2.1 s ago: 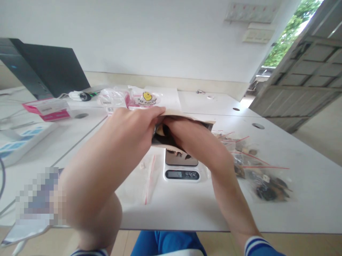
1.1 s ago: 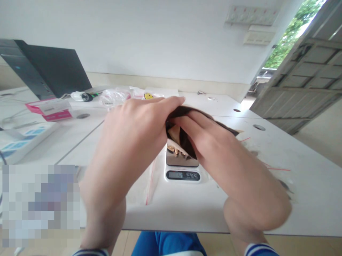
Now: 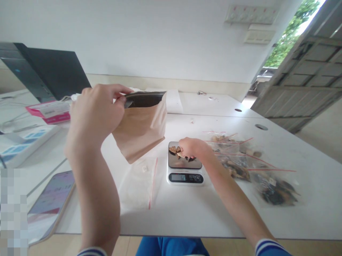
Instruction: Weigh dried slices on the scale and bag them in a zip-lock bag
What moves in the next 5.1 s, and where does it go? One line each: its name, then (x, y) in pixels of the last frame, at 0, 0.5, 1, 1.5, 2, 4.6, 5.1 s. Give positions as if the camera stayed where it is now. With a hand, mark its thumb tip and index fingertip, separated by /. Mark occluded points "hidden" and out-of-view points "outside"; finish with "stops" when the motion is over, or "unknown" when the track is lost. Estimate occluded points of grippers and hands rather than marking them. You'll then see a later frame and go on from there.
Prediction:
brown kraft paper pouch: (142, 126) (143, 127) (144, 129) (143, 129) (142, 131) (153, 132) (151, 134)
left hand: (126, 90)/(129, 92) (126, 92)/(132, 92) (127, 95)/(133, 94) (125, 99)/(133, 95) (128, 101)/(137, 99) (150, 151)/(165, 137) (133, 136)/(145, 124)
right hand: (182, 157)/(181, 157) (187, 150)/(186, 151) (173, 137)/(179, 143) (190, 137)/(185, 137) (197, 147)/(195, 147) (140, 151)/(135, 142) (146, 144)/(142, 149)

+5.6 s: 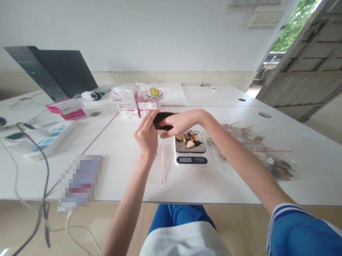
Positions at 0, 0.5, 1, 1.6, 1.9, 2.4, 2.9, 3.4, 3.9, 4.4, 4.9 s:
brown kraft paper pouch: (161, 121) (157, 118) (149, 119) (146, 116) stops
left hand: (148, 121)/(159, 111) (140, 108)/(146, 100) (134, 91)/(138, 90) (184, 146)/(183, 139) (180, 144)/(179, 140) (182, 144)/(178, 141) (188, 138)/(186, 136) (187, 134)/(187, 135) (178, 124)/(179, 125) (179, 127)/(180, 128) (167, 144)/(169, 145)
right hand: (162, 135)/(161, 136) (173, 120)/(166, 120) (178, 136)/(176, 139) (183, 132)/(186, 131) (196, 132)/(198, 133) (197, 145)/(200, 142) (201, 144)/(203, 146) (209, 147)/(204, 143) (204, 150)/(201, 147) (202, 149)/(197, 149) (201, 153)/(194, 150)

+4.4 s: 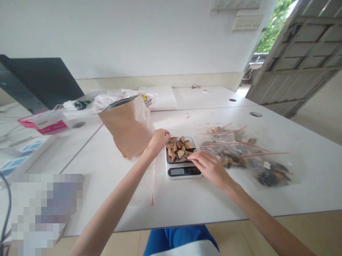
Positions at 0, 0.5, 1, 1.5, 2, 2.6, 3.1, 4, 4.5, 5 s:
brown kraft paper pouch: (128, 127) (128, 127) (128, 127) (128, 127) (128, 127) (128, 127) (128, 127) (143, 138) (143, 144) (151, 141)
left hand: (170, 135)/(171, 135) (156, 157)/(158, 157) (151, 181)/(155, 169) (155, 178)/(158, 169) (150, 189)/(153, 178) (137, 177)/(133, 166) (152, 160)/(150, 147) (142, 124)/(146, 125) (159, 147)/(160, 140) (147, 138)/(146, 132)
right hand: (194, 159)/(189, 160) (193, 164)/(187, 161) (197, 168)/(187, 161) (191, 191)/(182, 194) (154, 185)/(159, 191) (188, 159)/(187, 169) (203, 156)/(201, 163) (151, 125)/(147, 133) unknown

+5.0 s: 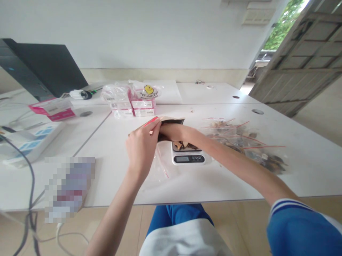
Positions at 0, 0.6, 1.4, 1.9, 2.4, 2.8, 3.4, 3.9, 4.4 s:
brown kraft paper pouch: (160, 129) (147, 119) (142, 115) stops
clear zip-lock bag with red strip: (155, 166) (155, 166) (155, 166) (149, 161) (179, 142) (160, 132) (164, 137) (165, 138) (165, 140)
bunch of dried brown slices: (183, 146) (183, 146) (183, 146) (183, 146) (183, 146) (183, 146) (184, 138) (188, 138) (176, 130)
left hand: (159, 125)/(157, 120) (138, 91)/(138, 90) (158, 149)/(158, 144) (159, 159)/(158, 149) (168, 143)/(172, 132) (144, 130)/(150, 125) (151, 137)/(155, 131) (152, 137)/(156, 132) (155, 137)/(157, 130)
right hand: (156, 137)/(153, 138) (210, 147)/(207, 145) (210, 148)/(204, 143) (213, 159)/(207, 159) (180, 139)/(181, 139) (197, 138)/(196, 129) (186, 143)/(184, 138) (188, 140)/(186, 136) (165, 128)/(168, 132)

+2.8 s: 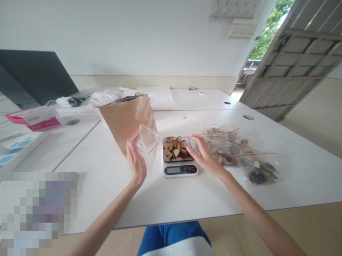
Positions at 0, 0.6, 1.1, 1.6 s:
clear zip-lock bag with red strip: (145, 146) (150, 150) (151, 152) (151, 154)
bunch of dried brown slices: (176, 149) (174, 148) (179, 148) (164, 142)
left hand: (130, 142)/(139, 135) (139, 148)/(145, 141) (141, 148)/(145, 142) (143, 148)/(146, 140)
right hand: (188, 148)/(187, 138) (177, 153)/(175, 147) (179, 149)/(177, 145) (153, 138)/(157, 143)

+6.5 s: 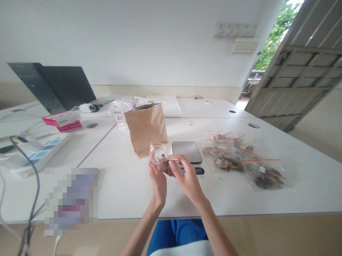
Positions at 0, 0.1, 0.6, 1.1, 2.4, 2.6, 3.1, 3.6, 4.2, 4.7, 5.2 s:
clear zip-lock bag with red strip: (165, 161) (168, 162) (174, 173) (176, 178) (173, 179) (174, 179) (174, 179) (178, 181) (180, 180) (178, 183) (179, 183)
bunch of dried brown slices: (167, 167) (170, 167) (173, 178) (176, 181) (172, 181) (174, 181) (174, 181) (179, 183) (180, 182) (178, 186) (180, 186)
left hand: (147, 162)/(154, 150) (145, 162)/(148, 152) (153, 162)/(159, 164) (156, 166)/(163, 168) (156, 168)/(158, 174) (156, 169)/(160, 172) (161, 169)/(162, 172) (167, 175)/(168, 173) (172, 172)/(173, 173) (171, 171)/(171, 172) (175, 172)/(176, 172)
right hand: (172, 164)/(169, 159) (177, 161)/(172, 159) (196, 162)/(186, 164) (197, 164)/(192, 164) (191, 170)/(191, 172) (191, 168)/(189, 170) (187, 169)/(186, 169) (196, 170)/(193, 171) (193, 171)/(190, 171) (190, 171)/(189, 174) (188, 170)/(183, 171)

